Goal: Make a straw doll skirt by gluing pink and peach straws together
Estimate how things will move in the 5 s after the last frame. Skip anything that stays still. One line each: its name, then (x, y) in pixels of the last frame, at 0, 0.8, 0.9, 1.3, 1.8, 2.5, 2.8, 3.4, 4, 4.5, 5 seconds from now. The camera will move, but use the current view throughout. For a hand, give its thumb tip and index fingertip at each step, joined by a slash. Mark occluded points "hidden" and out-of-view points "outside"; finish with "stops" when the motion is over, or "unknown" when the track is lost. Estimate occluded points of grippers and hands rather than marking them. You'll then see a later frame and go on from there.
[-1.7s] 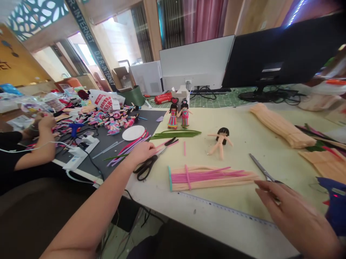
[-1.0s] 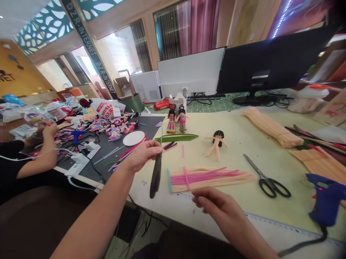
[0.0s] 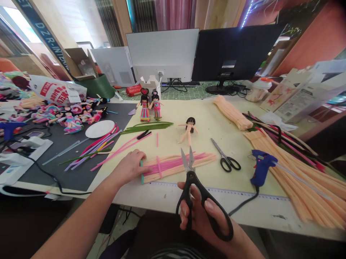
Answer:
large black-handled scissors: (192, 183) (190, 216) (190, 220) (192, 217) (193, 215) (192, 214) (192, 214) (191, 213) (191, 214) (191, 217) (191, 217)
pink and peach straw skirt panel: (168, 165) (172, 170) (173, 175) (175, 181) (177, 183) (175, 181) stops
left hand: (150, 168)/(145, 161) (151, 170)/(153, 164) (154, 174)/(155, 170) (162, 178)/(166, 175) (176, 202)/(175, 208) (174, 196)/(165, 209) (175, 196)/(167, 210) (176, 194)/(169, 207) (177, 193)/(167, 208) stops

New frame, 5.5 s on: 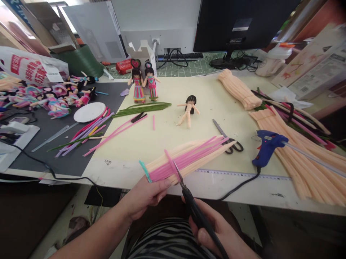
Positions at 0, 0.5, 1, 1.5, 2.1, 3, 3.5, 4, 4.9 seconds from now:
left hand: (174, 178)/(167, 192) (168, 173)/(164, 190) (168, 173)/(165, 185) (168, 173)/(163, 188) (168, 173)/(162, 189) (168, 173)/(162, 189) (168, 174)/(161, 189) (168, 174)/(160, 191) (171, 177)/(164, 190)
right hand: (198, 233)/(180, 200) (199, 226)/(181, 200) (198, 223)/(181, 201) (198, 222)/(181, 201) (193, 220)/(181, 200) (193, 215)/(182, 199) stops

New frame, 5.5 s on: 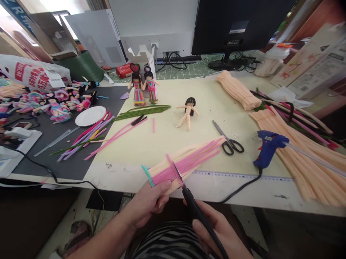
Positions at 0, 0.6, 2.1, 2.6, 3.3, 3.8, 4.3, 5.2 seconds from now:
pink and peach straw skirt panel: (171, 172) (169, 178) (168, 184) (166, 186) (166, 188) (167, 189) (167, 189) (167, 192)
left hand: (172, 180)/(169, 195) (168, 178)/(170, 180) (172, 180)/(174, 183) (166, 175)/(171, 171) (167, 179)/(172, 182) (168, 179)/(175, 177) (168, 179)/(175, 175) (169, 181)/(168, 189)
right hand: (191, 217)/(182, 202) (188, 221)/(179, 204) (190, 218)/(180, 202) (190, 222)/(178, 202) (191, 224)/(179, 209) (189, 224)/(177, 201) (191, 218)/(179, 199) (192, 223)/(179, 206)

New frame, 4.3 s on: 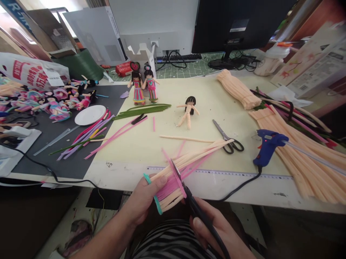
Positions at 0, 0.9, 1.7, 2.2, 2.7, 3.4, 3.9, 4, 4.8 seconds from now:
pink and peach straw skirt panel: (168, 188) (168, 190) (169, 191) (169, 190) (166, 193) (167, 196) (167, 195) (167, 195) (169, 197)
left hand: (169, 177)/(175, 174) (170, 180)/(169, 188) (170, 179)/(173, 183) (171, 178)/(176, 178) (166, 173)/(168, 177) (171, 175)/(172, 183) (170, 171)/(165, 182) (170, 171)/(168, 181) (172, 174)/(174, 181)
right hand: (192, 216)/(180, 198) (193, 220)/(180, 204) (195, 216)/(181, 198) (195, 216)/(180, 193) (188, 218)/(179, 198) (192, 225)/(181, 203) (194, 222)/(182, 198) (193, 221)/(181, 199) (191, 220)/(180, 194)

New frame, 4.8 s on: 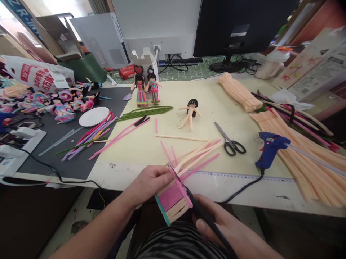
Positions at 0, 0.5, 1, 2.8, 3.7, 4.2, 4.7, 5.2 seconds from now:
large black-handled scissors: (192, 200) (193, 200) (192, 201) (237, 187) (199, 159) stops
pink and peach straw skirt panel: (172, 198) (173, 200) (173, 200) (146, 176) (157, 172) hidden hidden hidden
blue hot glue gun: (271, 146) (271, 146) (271, 146) (271, 146) (271, 146) (271, 146) (271, 146) (285, 159)
left hand: (175, 175)/(176, 182) (175, 175)/(175, 184) (175, 176)/(173, 185) (148, 162)/(149, 164) (163, 159)/(160, 162) unknown
right hand: (194, 221)/(183, 196) (194, 220)/(181, 196) (193, 216)/(181, 193) (260, 203)/(244, 183) (264, 181)/(252, 170) outside unknown

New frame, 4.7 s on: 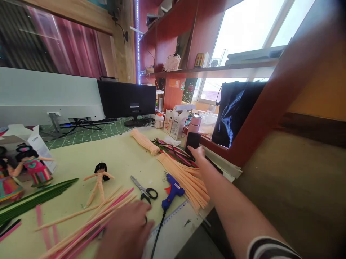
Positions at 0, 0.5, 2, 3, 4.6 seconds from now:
blue hot glue gun: (174, 189) (175, 186) (162, 184) stops
left hand: (143, 220)/(144, 211) (167, 204)/(169, 198) (166, 195)/(161, 189) (165, 195)/(155, 181) (166, 194)/(156, 181)

